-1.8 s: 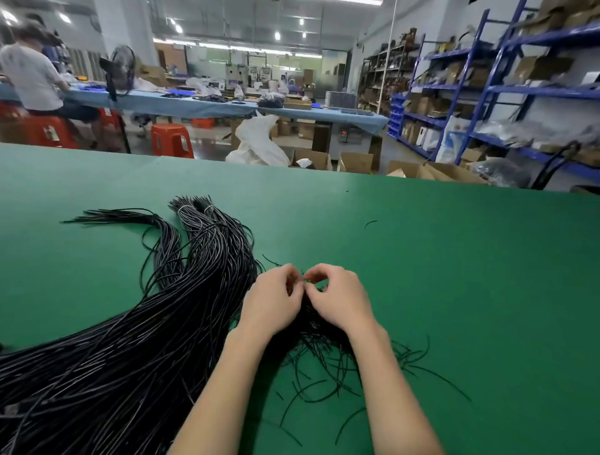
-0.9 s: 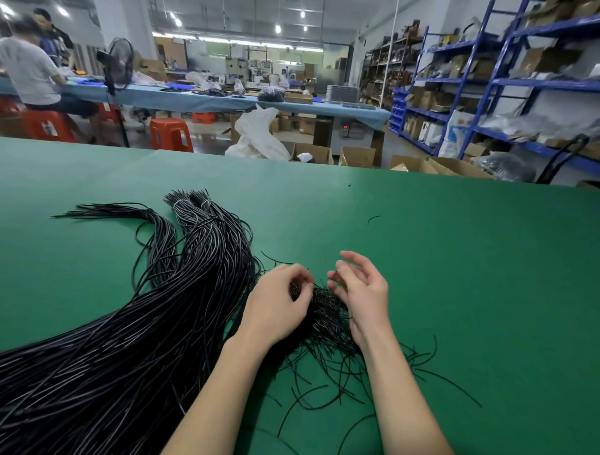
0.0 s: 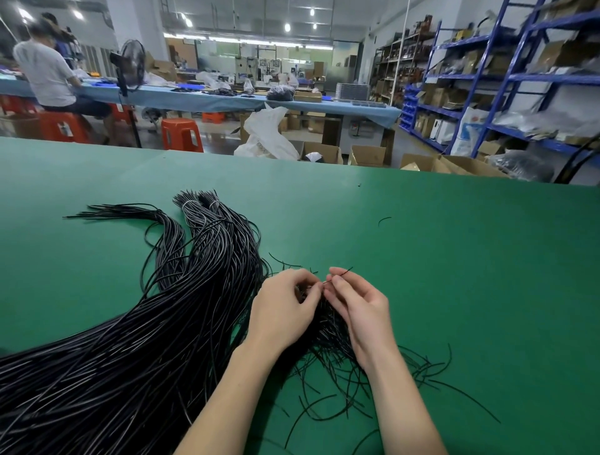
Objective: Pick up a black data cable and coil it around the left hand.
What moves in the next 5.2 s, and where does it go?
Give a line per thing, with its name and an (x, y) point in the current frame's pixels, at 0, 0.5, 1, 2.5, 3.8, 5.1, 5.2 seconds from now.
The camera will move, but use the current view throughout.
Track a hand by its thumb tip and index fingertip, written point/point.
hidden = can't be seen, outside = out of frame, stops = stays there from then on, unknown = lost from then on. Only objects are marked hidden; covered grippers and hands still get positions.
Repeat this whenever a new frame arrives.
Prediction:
black USB data cable: hidden hidden hidden hidden (348, 263) (318, 276) (317, 278)
left hand: (320, 283)/(319, 289) (317, 276)/(317, 281) (274, 279)/(259, 274) (268, 263)/(280, 256) (287, 253)/(288, 253) (293, 247)/(305, 249) (294, 247)/(305, 247)
right hand: (333, 279)/(329, 273) (333, 279)/(327, 275) (338, 281)/(332, 278) (330, 282)/(327, 288) (421, 288)/(416, 276) (318, 286)/(319, 302) (321, 288)/(322, 307)

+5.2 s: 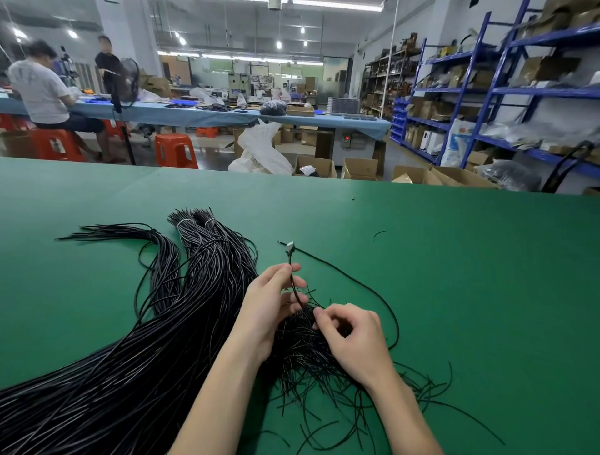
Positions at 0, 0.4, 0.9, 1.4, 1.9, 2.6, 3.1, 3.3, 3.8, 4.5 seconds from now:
black USB data cable: (314, 298) (308, 309) (318, 305) (316, 299) (313, 308) (311, 275) (308, 291) (305, 306) (307, 283) (323, 327)
left hand: (290, 267)/(301, 266) (295, 275)/(301, 265) (284, 241)/(292, 246) (281, 246)/(293, 245) (275, 235)/(282, 258) (309, 252)/(340, 253) (311, 243)/(355, 249) (327, 266)/(365, 292) (309, 253)/(322, 268) (347, 303)/(358, 334)
right hand: (318, 309)/(320, 328) (317, 328)/(316, 331) (336, 314)/(344, 318) (332, 303)/(335, 317) (324, 311)/(328, 325) (324, 271)/(315, 286) (312, 305)/(334, 326) (336, 323)/(341, 323) (326, 265)/(326, 268) (335, 293)/(349, 323)

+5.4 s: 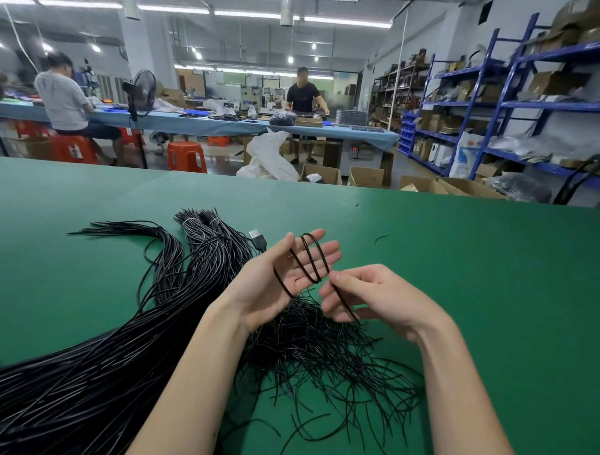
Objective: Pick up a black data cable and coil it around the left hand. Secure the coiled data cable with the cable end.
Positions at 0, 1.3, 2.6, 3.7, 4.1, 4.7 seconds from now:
black USB data cable: (308, 264) (326, 294) (339, 295) (330, 305) (344, 298) (347, 278)
left hand: (293, 234)/(325, 235) (341, 300)/(343, 312) (334, 270)/(343, 296) (344, 287)/(347, 307) (350, 303)/(364, 316) (342, 286)/(343, 301)
right hand: (327, 274)/(321, 296) (310, 260)/(323, 282) (331, 260)/(328, 277) (333, 251)/(355, 288) (354, 241)/(358, 279) (362, 238)/(352, 276)

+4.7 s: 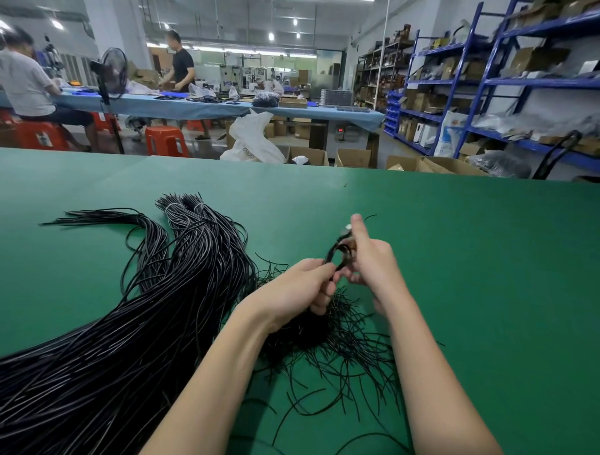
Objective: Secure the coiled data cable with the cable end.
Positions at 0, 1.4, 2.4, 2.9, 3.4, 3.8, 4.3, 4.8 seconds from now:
black USB data cable: (338, 255) (303, 232) (309, 232) (301, 235) (325, 241) (343, 281) (320, 268) (312, 253)
short black twist tie: hidden (303, 242) (302, 244) (296, 247) (312, 250) (325, 267) (317, 257) (324, 246)
left hand: (334, 264)/(336, 278) (303, 245)/(308, 255) (299, 232)/(299, 248) (286, 234)/(302, 243) (314, 238)/(318, 250) (334, 272)/(321, 272) (325, 266)/(312, 272) (325, 250)/(316, 254)
right hand: (352, 215)/(344, 254) (322, 244)/(327, 242) (311, 255)/(312, 255) (305, 256)/(305, 253) (322, 258)/(315, 251) (334, 275)/(335, 261) (318, 261)/(319, 250) (325, 249)/(324, 241)

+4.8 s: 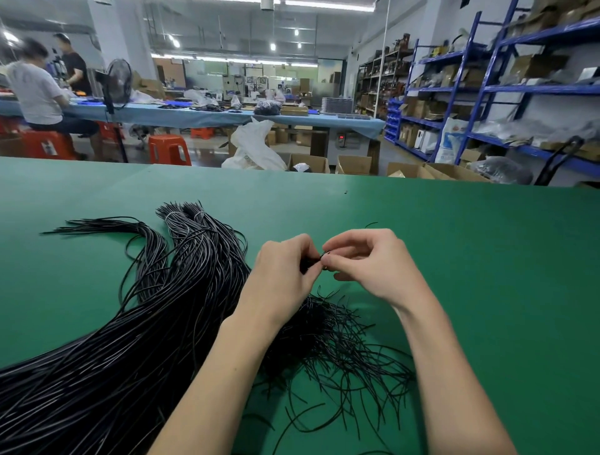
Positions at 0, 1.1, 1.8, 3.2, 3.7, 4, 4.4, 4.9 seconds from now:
black USB data cable: (311, 263) (311, 259) (307, 253) (301, 260) (300, 270) (307, 274) (306, 276) (312, 268)
short black twist tie: (323, 255) (315, 254) (311, 256) (306, 273) (307, 274) (314, 277) stops
left hand: (325, 259)/(315, 264) (315, 257)/(319, 260) (309, 261)/(318, 249) (305, 272)/(306, 258) (305, 273)/(309, 271) (310, 279)/(312, 268) (308, 281)/(310, 271) (311, 279)/(318, 268)
right hand: (324, 258)/(324, 251) (318, 253)/(317, 253) (308, 257)/(312, 262) (302, 282)/(302, 280) (308, 281)/(311, 273) (318, 275)/(318, 283) (316, 290)/(317, 285) (313, 281)/(317, 286)

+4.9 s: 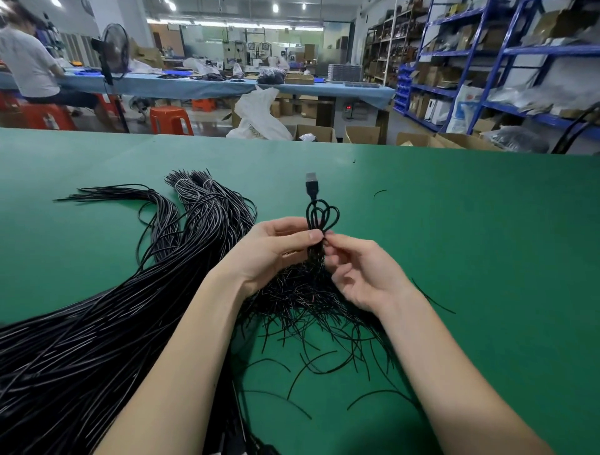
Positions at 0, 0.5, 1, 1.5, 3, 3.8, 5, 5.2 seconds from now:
black USB data cable: (319, 226) (307, 233) (304, 238) (311, 228) (308, 227) (332, 226) (397, 221) (395, 217)
short black twist tie: (324, 236) (314, 237) (311, 242) (315, 238) (311, 241) (331, 231) hidden hidden
left hand: (318, 237)/(324, 227) (311, 236)/(313, 231) (307, 240)/(312, 239) (312, 235)/(316, 228) (309, 235)/(309, 227) (323, 239)/(327, 223) (313, 247)/(318, 248) (314, 248)/(319, 249)
right hand: (320, 239)/(323, 244) (318, 238)/(316, 239) (316, 253)/(314, 247) (314, 240)/(313, 247) (313, 243)/(309, 255) (333, 225)/(330, 221) (397, 232)/(395, 227) (397, 228)/(396, 221)

